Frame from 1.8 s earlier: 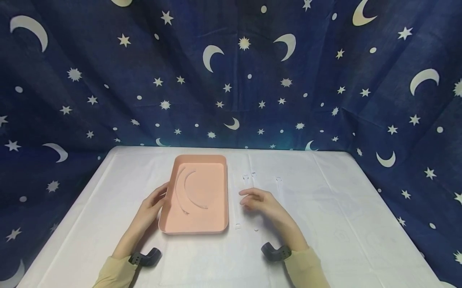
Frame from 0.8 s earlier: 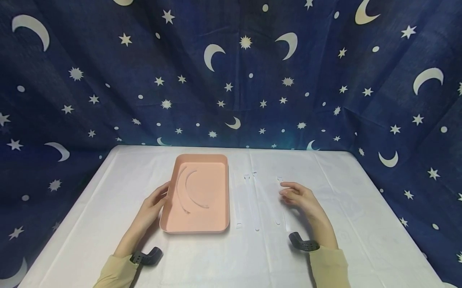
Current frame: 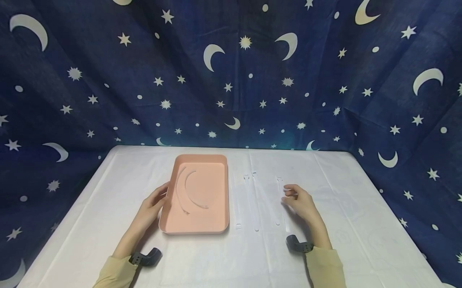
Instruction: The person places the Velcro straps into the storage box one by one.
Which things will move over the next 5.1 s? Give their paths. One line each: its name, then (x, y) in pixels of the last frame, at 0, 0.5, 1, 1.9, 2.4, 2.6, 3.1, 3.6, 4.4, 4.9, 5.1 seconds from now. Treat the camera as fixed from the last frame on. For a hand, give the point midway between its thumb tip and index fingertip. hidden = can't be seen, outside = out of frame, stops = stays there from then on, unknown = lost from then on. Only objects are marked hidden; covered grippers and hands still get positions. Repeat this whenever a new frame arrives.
white Velcro strap: (283, 204) (283, 203) (283, 203) (284, 202) (283, 201) (283, 200) (283, 199) (278, 198) (271, 196) (258, 197) (251, 198)
right hand: (287, 194) (284, 195) (285, 196) (286, 191) (284, 189) (284, 187) (284, 185) (278, 184) (272, 180) (259, 180) (251, 181)

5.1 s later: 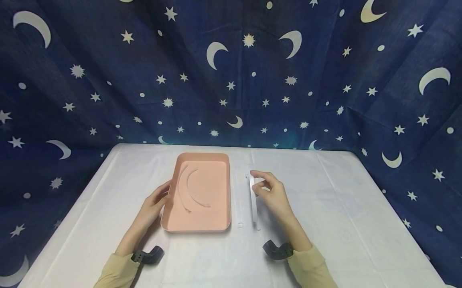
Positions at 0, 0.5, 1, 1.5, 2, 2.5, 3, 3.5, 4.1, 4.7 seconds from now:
white Velcro strap: (253, 198) (237, 199) (223, 195) (215, 194) (211, 195) (206, 194) (199, 195) stops
right hand: (254, 180) (237, 182) (223, 179) (214, 180) (209, 181) (205, 185) (198, 191) (198, 189) (202, 189) (217, 194)

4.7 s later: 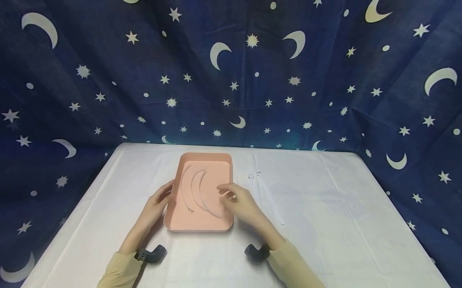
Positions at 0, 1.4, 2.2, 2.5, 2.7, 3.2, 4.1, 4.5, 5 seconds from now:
right hand: (220, 194) (254, 190) (271, 187) (272, 190) (271, 193) (270, 195) (272, 196) stops

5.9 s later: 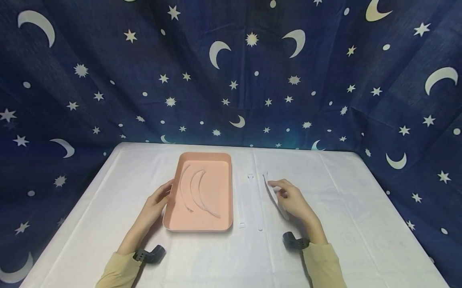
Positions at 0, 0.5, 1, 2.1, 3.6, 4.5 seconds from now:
white Velcro strap: (274, 197) (272, 193) (271, 192) (264, 189) (233, 187) (215, 188)
right hand: (275, 189) (273, 185) (272, 185) (264, 183) (232, 184) (215, 182)

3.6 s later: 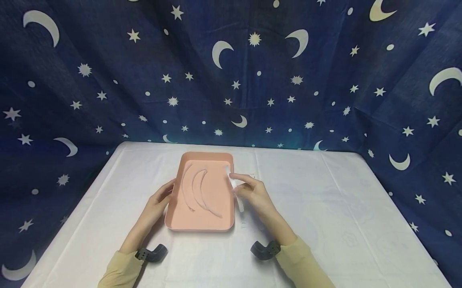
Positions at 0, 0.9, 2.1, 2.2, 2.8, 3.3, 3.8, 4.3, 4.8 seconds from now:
white Velcro strap: (235, 187) (217, 187) (210, 192) stops
right hand: (234, 184) (217, 182) (207, 190) (207, 191) (207, 188) (212, 194) (225, 193) (240, 189) (252, 187)

